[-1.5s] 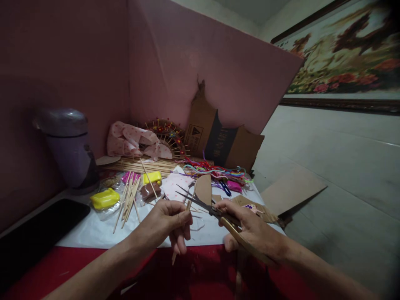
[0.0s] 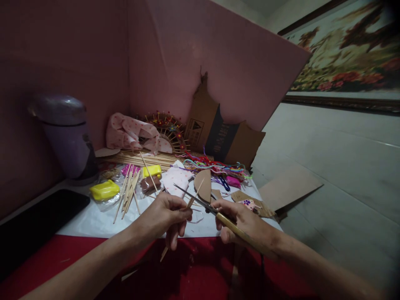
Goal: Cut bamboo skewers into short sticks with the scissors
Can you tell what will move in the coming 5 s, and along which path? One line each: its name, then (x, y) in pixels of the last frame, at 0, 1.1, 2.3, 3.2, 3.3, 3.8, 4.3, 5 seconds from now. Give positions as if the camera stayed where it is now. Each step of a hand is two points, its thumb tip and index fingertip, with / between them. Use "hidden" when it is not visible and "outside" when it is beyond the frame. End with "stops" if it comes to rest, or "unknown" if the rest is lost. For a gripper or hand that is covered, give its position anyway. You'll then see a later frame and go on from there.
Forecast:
gold-handled scissors: (220, 217) (221, 219) (225, 223) (195, 213) (194, 210) (201, 213) stops
small bunch of bamboo skewers: (182, 219) (181, 215) (182, 213) (164, 188) (167, 191) (177, 216) (176, 220) (176, 222)
left hand: (196, 213)/(191, 224) (192, 204)/(185, 222) (192, 209)/(187, 222) (174, 177)/(170, 184) (178, 180)/(173, 190) (192, 202)/(189, 214) (196, 206)/(186, 222) (193, 208)/(190, 221)
right hand: (217, 239)/(214, 221) (210, 235)/(210, 221) (211, 239)/(216, 231) (199, 223)/(197, 210) (199, 218)/(194, 207) (208, 189)/(201, 183) (203, 192)/(203, 193) (201, 194)/(206, 198)

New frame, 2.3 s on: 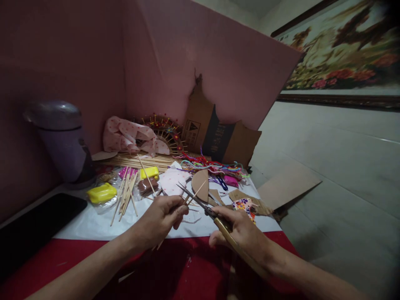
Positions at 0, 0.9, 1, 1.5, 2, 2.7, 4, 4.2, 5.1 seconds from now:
gold-handled scissors: (220, 222) (191, 213) stops
small bunch of bamboo skewers: (178, 213) (159, 189) (163, 192) (173, 217) (172, 220) (172, 222) (171, 210) (167, 207) (167, 205)
left hand: (188, 209)/(183, 222) (169, 178)/(166, 185) (173, 181)/(169, 191) (188, 202)/(185, 214) (191, 206)/(182, 223) (189, 208)/(186, 221) (182, 189)/(179, 199) (178, 185)/(175, 192) (175, 183)/(172, 191)
right hand: (207, 239)/(212, 230) (196, 223)/(194, 210) (196, 218)/(191, 207) (203, 189)/(196, 183) (198, 192)/(198, 193) (197, 194)/(202, 197) (200, 194)/(201, 198) (197, 190)/(194, 192) (239, 229)/(222, 242)

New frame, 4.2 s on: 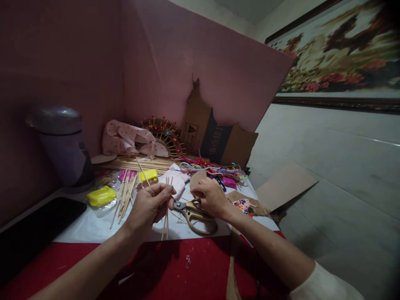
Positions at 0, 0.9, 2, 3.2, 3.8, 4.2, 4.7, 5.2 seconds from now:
small bunch of bamboo skewers: (167, 208) (166, 207) (129, 185) (126, 192) hidden hidden hidden hidden
long bamboo skewer: (148, 183) (148, 183) (148, 183) (148, 183) (158, 192) (158, 169) (188, 159) (179, 162)
left hand: (177, 187)/(174, 194) (174, 185)/(172, 193) (140, 165)/(134, 172) (139, 162)/(129, 172) (157, 187)/(150, 186) (146, 182)/(144, 186) (181, 180)/(174, 179) (176, 195)/(174, 194)
right hand: (196, 192)/(193, 194) (234, 226)/(219, 240) (200, 205)/(197, 208) (199, 206)/(197, 210) (201, 205)/(198, 211) (200, 206)/(198, 212) (199, 205)/(199, 211) (197, 205)/(196, 209)

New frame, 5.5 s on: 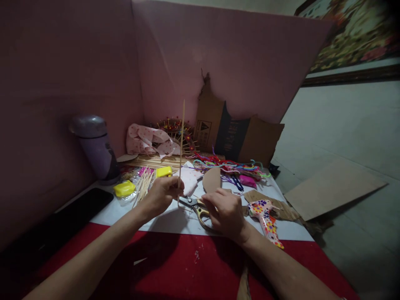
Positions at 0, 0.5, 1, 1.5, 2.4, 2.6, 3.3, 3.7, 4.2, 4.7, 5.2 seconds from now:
long bamboo skewer: (181, 153) (173, 149) (173, 151) (183, 160) (184, 169) (183, 167) (183, 166) (182, 165) (185, 163) stops
left hand: (182, 192)/(182, 193) (180, 195)/(181, 197) (181, 197)/(181, 197) (199, 179)/(195, 183) (201, 187)/(196, 191) (200, 186)/(195, 189) (200, 187)/(195, 190) (200, 187)/(195, 190) (200, 188)/(196, 191) stops
right hand: (205, 200)/(204, 204) (204, 202)/(203, 206) (205, 202)/(204, 207) (202, 199)/(199, 204) (196, 211)/(198, 214) (196, 209)/(198, 213) (196, 210)/(199, 214) (194, 213)/(198, 216) (193, 215)/(197, 217) (192, 214)/(198, 217) (191, 217)/(196, 220)

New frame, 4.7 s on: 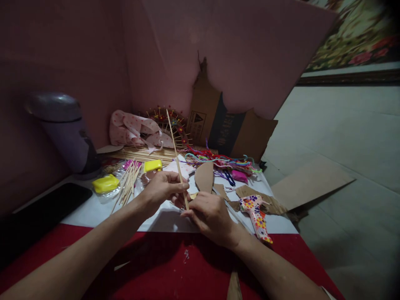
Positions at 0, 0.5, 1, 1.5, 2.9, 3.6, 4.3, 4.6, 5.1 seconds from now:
right hand: (183, 212)/(189, 215) (181, 216)/(187, 219) (183, 205)/(186, 225) (183, 205)/(183, 224) (182, 208)/(187, 228) (188, 200)/(183, 223) (183, 206)/(183, 225) (182, 206)/(183, 225) (181, 208)/(183, 221)

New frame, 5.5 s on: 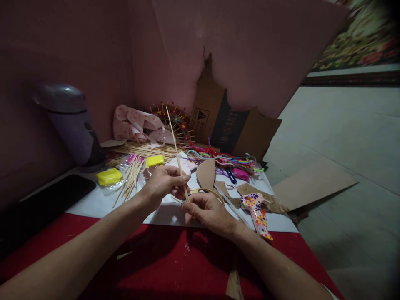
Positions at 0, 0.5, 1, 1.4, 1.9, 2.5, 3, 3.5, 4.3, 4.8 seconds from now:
long bamboo skewer: (178, 158) (181, 158) (181, 156) (184, 157) (183, 157) (178, 160) (177, 161) (175, 160) (170, 133) (170, 124)
short bamboo stick: (186, 193) (188, 193) (188, 193) (187, 194) (187, 194) (186, 195) (187, 195) (187, 194) (184, 182) (182, 180)
left hand: (196, 179)/(186, 184) (198, 182)/(190, 187) (198, 182)/(190, 187) (198, 184)/(190, 188) (196, 182)/(190, 188) (195, 177)/(185, 186) (191, 176)/(182, 185) (190, 175)/(182, 184) (191, 169)/(187, 178) (187, 170)/(186, 177)
right hand: (182, 204)/(187, 219) (185, 200)/(187, 220) (187, 201)/(191, 220) (188, 204)/(193, 217) (188, 203)/(194, 219) (185, 204)/(187, 220) (185, 205)/(190, 216) (184, 205)/(190, 212) (200, 186)/(198, 192) (202, 182)/(201, 190)

